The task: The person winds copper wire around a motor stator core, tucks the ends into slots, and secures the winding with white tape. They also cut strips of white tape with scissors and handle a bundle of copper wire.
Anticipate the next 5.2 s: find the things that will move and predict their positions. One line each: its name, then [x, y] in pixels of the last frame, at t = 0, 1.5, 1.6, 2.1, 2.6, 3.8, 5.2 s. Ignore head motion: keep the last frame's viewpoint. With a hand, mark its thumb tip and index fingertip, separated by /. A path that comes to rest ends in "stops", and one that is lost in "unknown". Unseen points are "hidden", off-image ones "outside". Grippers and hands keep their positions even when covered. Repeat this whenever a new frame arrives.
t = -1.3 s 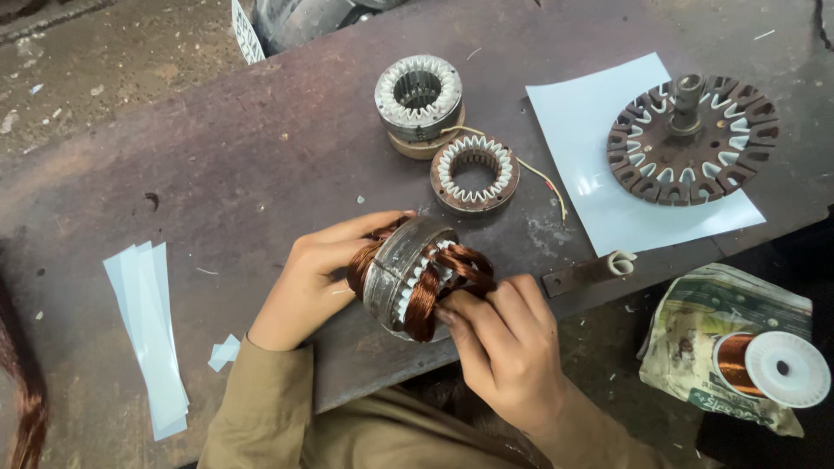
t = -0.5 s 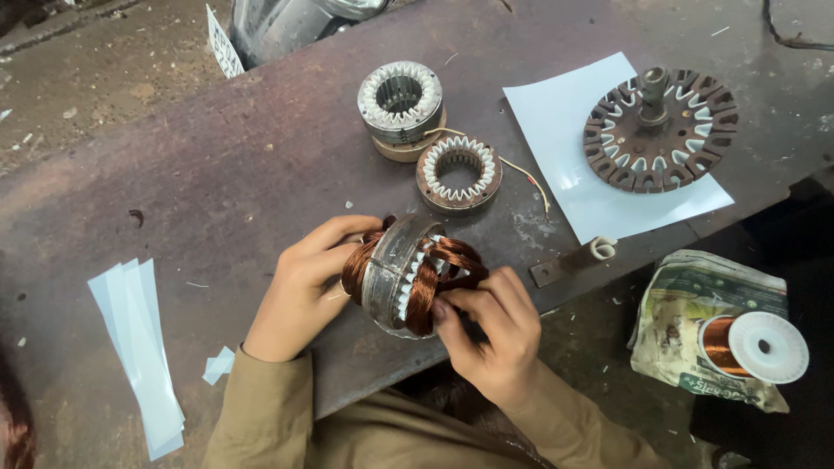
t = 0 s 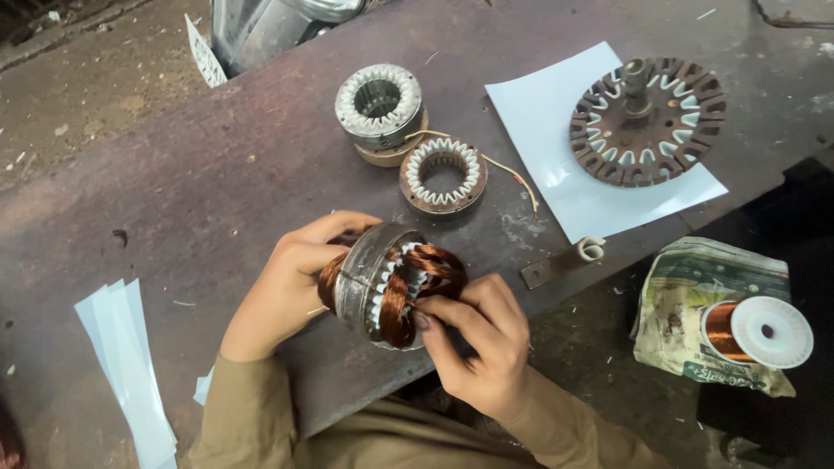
stator core wound with copper coils: [388, 285] [404, 292] [398, 286] [394, 281] [395, 297] [428, 252] [438, 251]
left hand: [372, 282]/[383, 258] [355, 303]/[376, 289] [348, 299]/[368, 279] [355, 305]/[395, 272] [356, 305]/[377, 302] [361, 296]/[391, 292] [363, 304]/[397, 295]
right hand: [424, 317]/[428, 302] [429, 320]/[443, 307] [432, 318]/[438, 303] [424, 318]/[433, 299] [439, 316]/[457, 305] [481, 276]/[497, 268] [481, 254]/[487, 242]

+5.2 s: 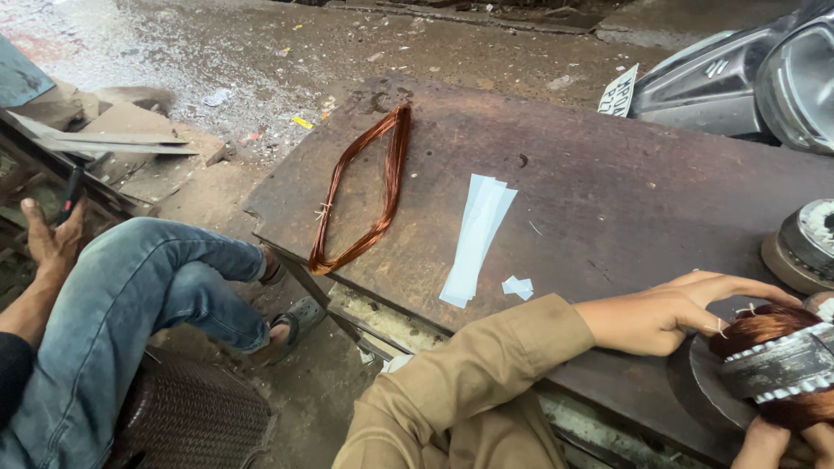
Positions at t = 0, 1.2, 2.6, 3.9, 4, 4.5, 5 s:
stator core wound with copper coils: [784, 365] [827, 349] outside outside stops
small white insulation piece: [512, 285] [512, 285] [512, 285] outside outside outside outside
left hand: [681, 341]/[752, 360] [685, 308]/[710, 308] [665, 307]/[733, 317] outside outside outside outside
right hand: [757, 409]/[774, 405] [775, 402]/[803, 395] [790, 409]/[815, 394] outside outside outside outside

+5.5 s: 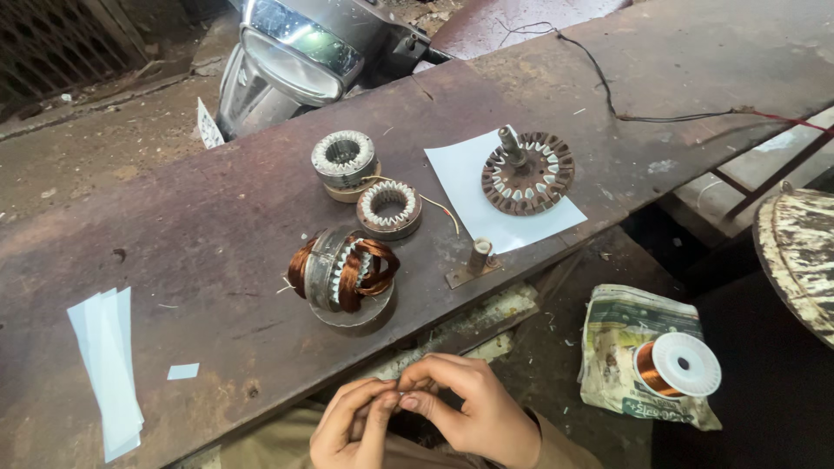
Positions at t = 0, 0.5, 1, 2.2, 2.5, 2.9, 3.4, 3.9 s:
small white insulation piece: [397, 391] [380, 282] [360, 281] [363, 283] [366, 287] [367, 290] [362, 288] hidden
left hand: [389, 396]/[386, 383] [292, 294]/[234, 258] [317, 281]/[300, 250] stops
right hand: [402, 401]/[405, 385] [397, 291]/[399, 285] [385, 290]/[376, 279] [376, 284]/[378, 275] [390, 292]/[390, 280] [392, 313]/[378, 290] [389, 316]/[374, 285] [377, 318]/[361, 285]

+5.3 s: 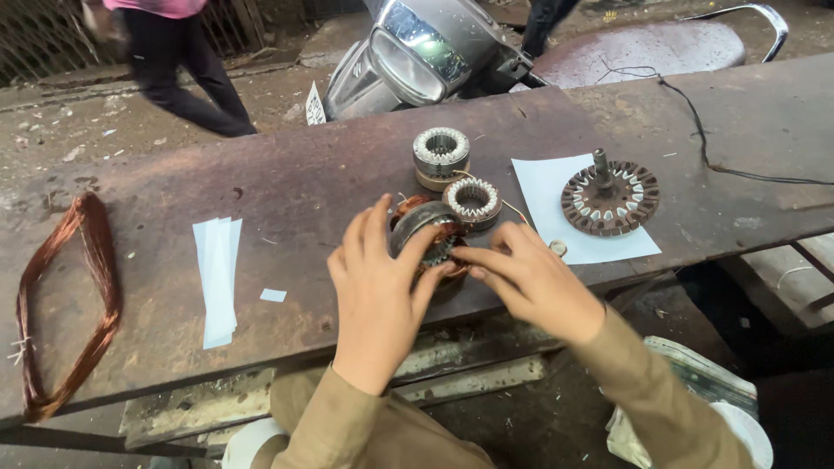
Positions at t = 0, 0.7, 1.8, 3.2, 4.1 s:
left hand: [440, 265]/[429, 228] [424, 286]/[422, 265] [438, 286]/[414, 265] [421, 284]/[413, 265] [434, 275]/[425, 261]
right hand: [476, 275]/[462, 250] [456, 284]/[446, 265] [454, 275]/[451, 256] [450, 281]/[453, 254] [455, 270]/[454, 244]

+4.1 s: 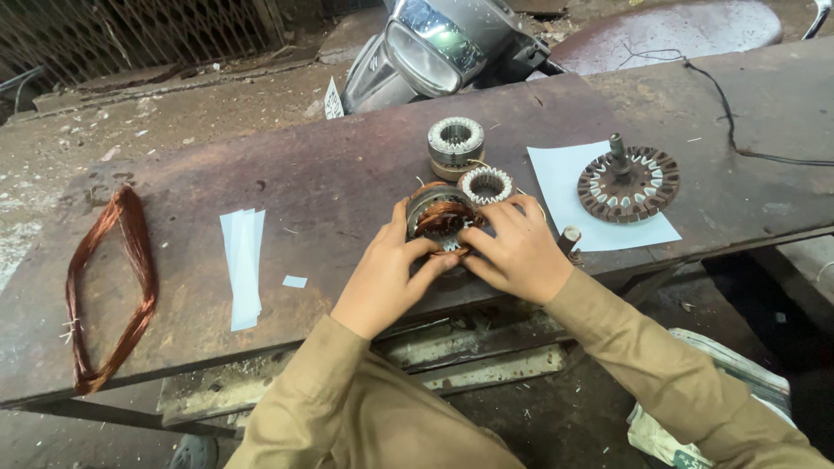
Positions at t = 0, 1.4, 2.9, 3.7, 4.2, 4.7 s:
stator core wound with copper coils: [440, 224] [439, 232] [443, 226] [440, 231] [451, 243] [464, 246]
left hand: [447, 265]/[438, 253] [438, 271]/[432, 260] [440, 256]/[417, 196] [448, 249]/[427, 174] [471, 193]/[464, 198] [463, 178]/[453, 178]
right hand: [468, 261]/[467, 235] [455, 282]/[462, 251] [444, 253]/[440, 180] [458, 290]/[477, 244] [419, 314]/[445, 263] [497, 254]/[504, 220]

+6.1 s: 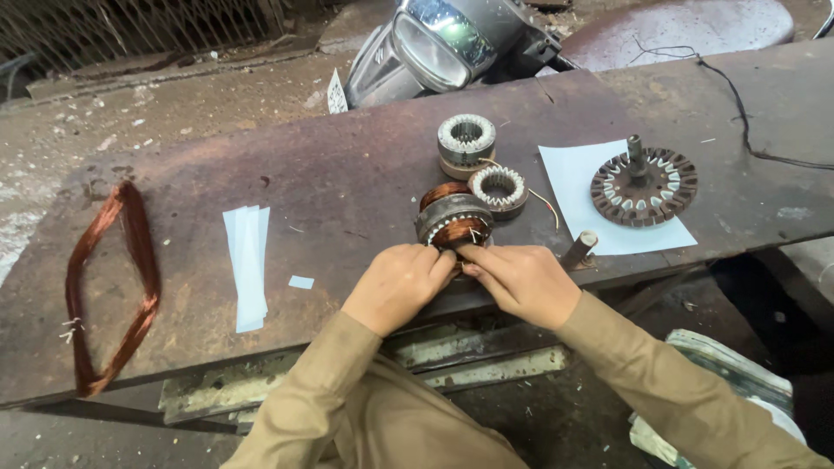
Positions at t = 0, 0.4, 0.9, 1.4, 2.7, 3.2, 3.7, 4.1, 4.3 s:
stator core wound with copper coils: [455, 224] [460, 236] [454, 232] [454, 232] [440, 229] [439, 231] [428, 232] [428, 244] [436, 238]
left hand: [448, 274]/[446, 261] [455, 287]/[453, 273] [456, 270]/[447, 267] [432, 288]/[445, 256] unknown
right hand: [468, 274]/[461, 251] [480, 281]/[474, 273] [471, 278]/[469, 268] [482, 286]/[469, 253] [470, 257]/[452, 252] [469, 261]/[460, 260] [449, 281]/[447, 272] [454, 279]/[453, 266] [458, 286]/[453, 257]

